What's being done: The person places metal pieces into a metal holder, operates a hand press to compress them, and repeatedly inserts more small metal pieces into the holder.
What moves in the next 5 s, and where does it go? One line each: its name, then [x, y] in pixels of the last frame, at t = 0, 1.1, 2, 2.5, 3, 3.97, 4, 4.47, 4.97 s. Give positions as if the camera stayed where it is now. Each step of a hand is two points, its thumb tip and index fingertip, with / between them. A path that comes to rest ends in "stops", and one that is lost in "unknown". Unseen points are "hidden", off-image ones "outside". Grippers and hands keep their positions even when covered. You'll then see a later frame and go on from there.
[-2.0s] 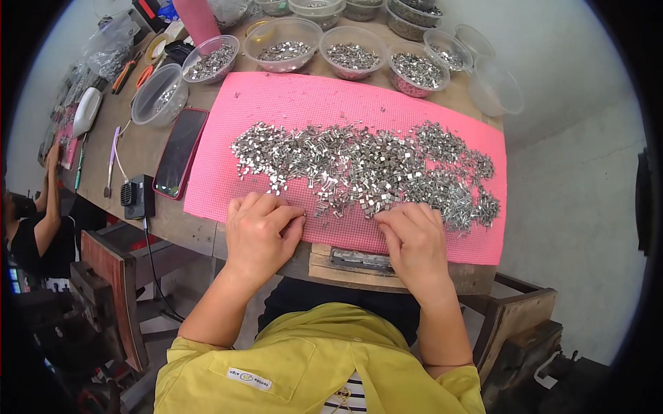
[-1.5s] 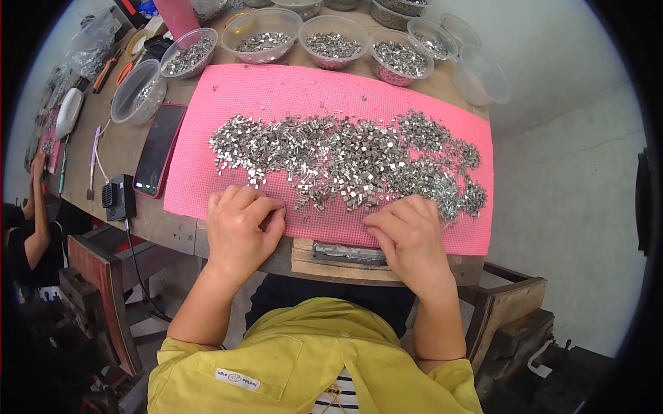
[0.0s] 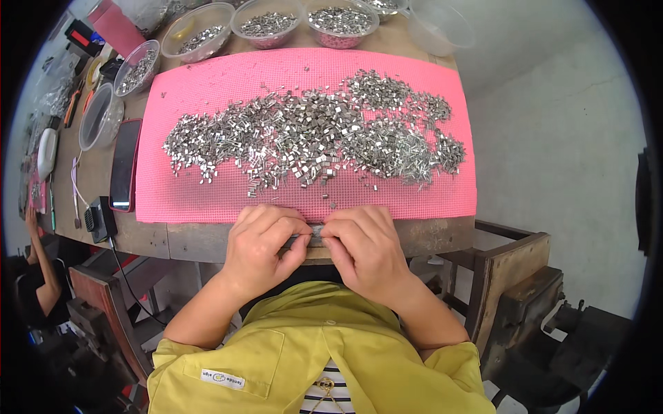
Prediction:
left hand: [298, 237]/[299, 232] [297, 236]/[304, 233] [241, 194]/[233, 188] [252, 197]/[245, 197] [263, 209]/[255, 202] [262, 212]/[259, 208] [261, 212]/[259, 209] [282, 219]/[279, 216] [307, 232]/[310, 228]
right hand: [328, 238]/[330, 232] [344, 237]/[338, 219] [318, 214]/[311, 201] [292, 193]/[293, 190] [352, 216]/[352, 211] [339, 241]/[342, 233] [338, 242]/[341, 232] [337, 240]/[335, 232] [336, 244]/[332, 224]

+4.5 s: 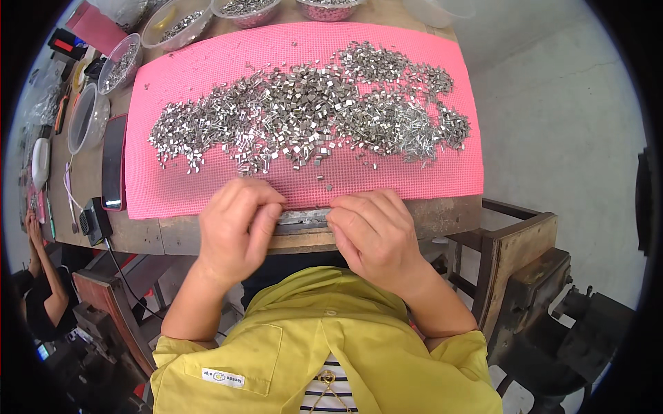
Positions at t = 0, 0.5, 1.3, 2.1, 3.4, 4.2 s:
left hand: [277, 206]/[274, 202] [305, 218]/[307, 214] [238, 177]/[233, 168] [237, 184]/[232, 184] [244, 202]/[242, 203] [313, 219]/[319, 214]
right hand: [337, 225]/[334, 217] [336, 229]/[331, 208] [318, 207]/[316, 176] [273, 182]/[276, 180] [352, 220]/[352, 215] [369, 218]/[368, 202]

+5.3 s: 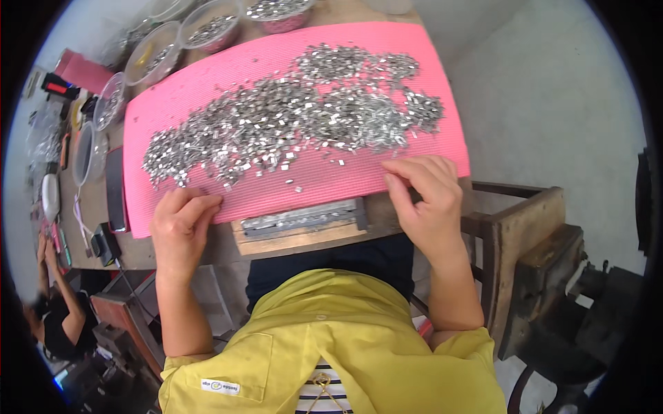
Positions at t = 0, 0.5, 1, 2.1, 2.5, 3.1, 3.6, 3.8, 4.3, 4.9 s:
small metal pin: hidden hidden hidden hidden hidden [393, 158] [421, 158] [426, 162] [416, 174] [334, 213]
left hand: [214, 208]/[214, 198] [211, 192]/[207, 192] [224, 199]/[218, 197] [306, 223]/[305, 219] [306, 221]/[308, 215] [309, 223]/[311, 217] [344, 190]/[350, 176] [360, 169]/[370, 161] [369, 165]/[370, 159] [311, 206]/[310, 201]
right hand: [389, 177]/[390, 168] [394, 168]/[385, 146] [420, 177]/[407, 162] [384, 169]/[389, 169] [383, 167]/[387, 167] [392, 167]/[400, 165] [427, 159]/[426, 151] [430, 165]/[429, 160] [421, 176]/[421, 171] [342, 211]/[342, 207]

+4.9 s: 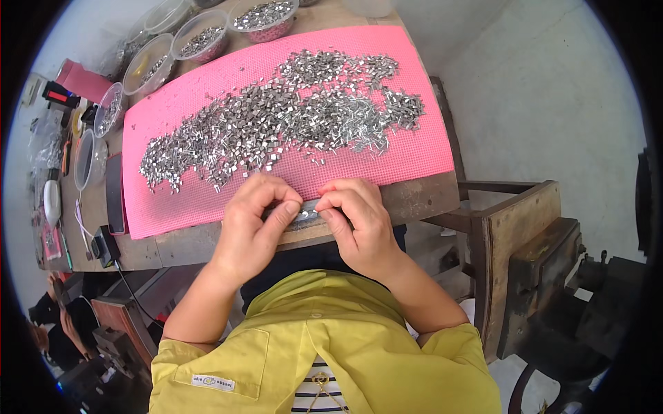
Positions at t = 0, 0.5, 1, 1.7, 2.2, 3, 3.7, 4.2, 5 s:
small metal pin: hidden hidden hidden hidden hidden hidden [377, 175] [324, 211] hidden
left hand: [294, 205]/[293, 200] [302, 211]/[299, 206] [300, 214]/[297, 208] [295, 215]/[294, 211] [294, 214]/[293, 210] [287, 226]/[298, 211] [284, 226]/[288, 205] [289, 232]/[285, 199] [294, 233]/[289, 199]
right hand: [324, 209]/[324, 204] [324, 208]/[324, 204] [320, 212]/[324, 206] [321, 218]/[316, 206] [319, 217]/[316, 203] [370, 173]/[368, 163] [383, 181]/[377, 178] [332, 214]/[329, 203] [339, 218]/[322, 206]

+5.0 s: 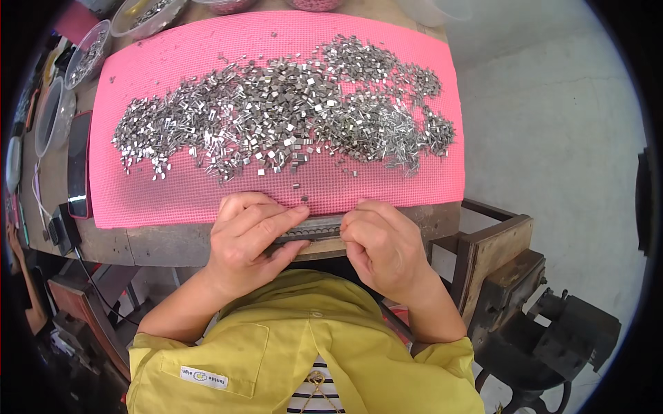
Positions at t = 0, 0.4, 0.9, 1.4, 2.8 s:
long dark metal holder: [313, 228] [316, 229] [322, 233] [435, 300] [489, 272]
left hand: [297, 241]/[305, 210] [300, 242]/[309, 210] [316, 250]/[302, 232] [437, 306]/[483, 299] [492, 277]/[502, 274]
right hand: [350, 232]/[349, 228] [340, 252]/[340, 243] [379, 247]/[377, 213] [426, 342]/[414, 315] outside

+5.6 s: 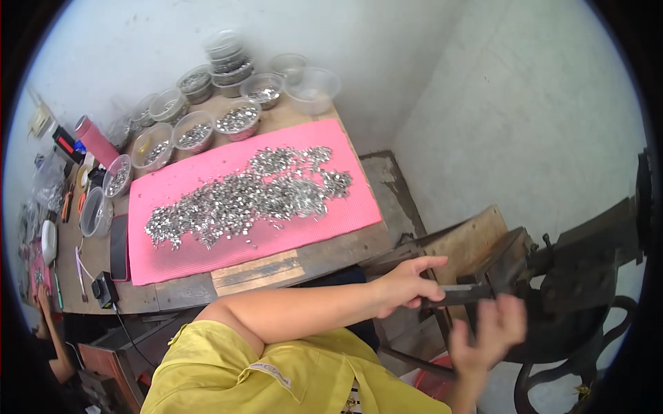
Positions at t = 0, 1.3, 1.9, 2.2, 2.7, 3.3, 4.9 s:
long dark metal holder: [456, 295] [285, 259] [275, 250] [269, 256] [268, 256] [266, 245] [254, 239]
flat metal press bar: hidden [282, 264] [271, 257] [205, 287] [193, 279] [190, 269] [190, 269]
left hand: [440, 296]/[443, 261] [274, 279]/[281, 252] [267, 273]/[272, 246] [226, 282]/[218, 271] [158, 283]/[145, 273] [255, 262]/[258, 238] [88, 197]/[57, 165]
right hand: [477, 325]/[494, 314] [320, 250]/[313, 252] [308, 244]/[313, 242] [309, 251]/[317, 248] [313, 248]/[329, 252] [287, 263]/[283, 244] [307, 92]/[312, 89]

